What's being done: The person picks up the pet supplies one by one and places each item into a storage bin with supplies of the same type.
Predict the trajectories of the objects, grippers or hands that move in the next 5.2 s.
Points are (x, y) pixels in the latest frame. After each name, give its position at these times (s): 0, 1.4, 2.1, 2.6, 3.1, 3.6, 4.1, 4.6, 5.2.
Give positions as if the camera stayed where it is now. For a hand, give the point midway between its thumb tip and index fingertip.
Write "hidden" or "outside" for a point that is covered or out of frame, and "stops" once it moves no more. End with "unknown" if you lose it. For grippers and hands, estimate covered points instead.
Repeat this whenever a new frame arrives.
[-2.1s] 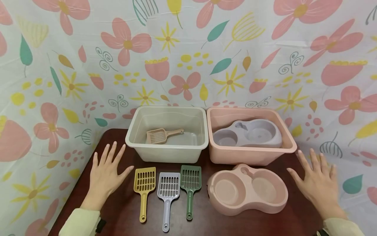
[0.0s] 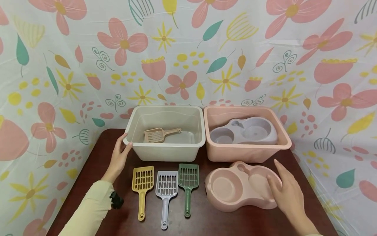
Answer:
right hand: (277, 167) (222, 176) (202, 187) (196, 195) (195, 198) (192, 199) stops

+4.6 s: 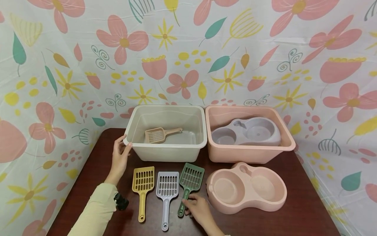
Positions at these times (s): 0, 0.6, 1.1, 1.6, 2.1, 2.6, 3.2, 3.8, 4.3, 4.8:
green litter scoop: (191, 181) (190, 182) (190, 183) (190, 182) (190, 179) (188, 175) (188, 165) (188, 152) (186, 142) (185, 132)
right hand: (191, 199) (190, 200) (192, 201) (194, 203) (195, 202) (194, 200) (194, 190) (195, 177) (194, 167) (194, 157)

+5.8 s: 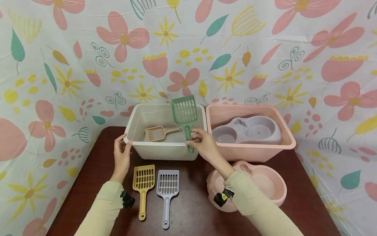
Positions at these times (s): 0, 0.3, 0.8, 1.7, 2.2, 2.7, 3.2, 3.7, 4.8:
green litter scoop: (185, 115) (186, 111) (186, 110) (174, 137) stops
right hand: (195, 136) (195, 130) (196, 127) (197, 131) (197, 129) (194, 134) (191, 141) (186, 151) (184, 179)

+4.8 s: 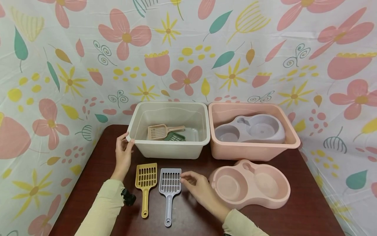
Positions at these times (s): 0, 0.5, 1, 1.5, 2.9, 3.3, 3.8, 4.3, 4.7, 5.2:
lavender litter scoop: (170, 187) (170, 187) (170, 187) (170, 187) (170, 187) (170, 188) (169, 187) (169, 185) (168, 182) (166, 179)
right hand: (186, 178) (183, 191) (182, 200) (181, 206) (174, 208) (174, 208) (174, 208) (175, 206) (174, 204) (172, 204)

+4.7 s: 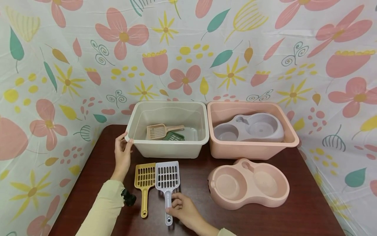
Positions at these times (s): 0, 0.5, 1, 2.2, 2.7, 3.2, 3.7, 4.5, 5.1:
lavender litter scoop: (167, 182) (165, 179) (163, 177) (170, 162) (173, 152) (177, 143) (177, 135) (177, 122) (179, 117)
right hand: (173, 204) (171, 203) (170, 202) (175, 187) (179, 176) (183, 167) (184, 158) (184, 142) (185, 135)

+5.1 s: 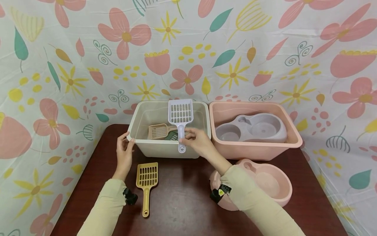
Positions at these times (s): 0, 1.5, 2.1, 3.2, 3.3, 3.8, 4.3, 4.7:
lavender litter scoop: (181, 117) (180, 116) (171, 139) stops
right hand: (187, 135) (191, 126) (192, 128) (185, 133) (185, 134) (179, 144) (173, 157) (169, 170)

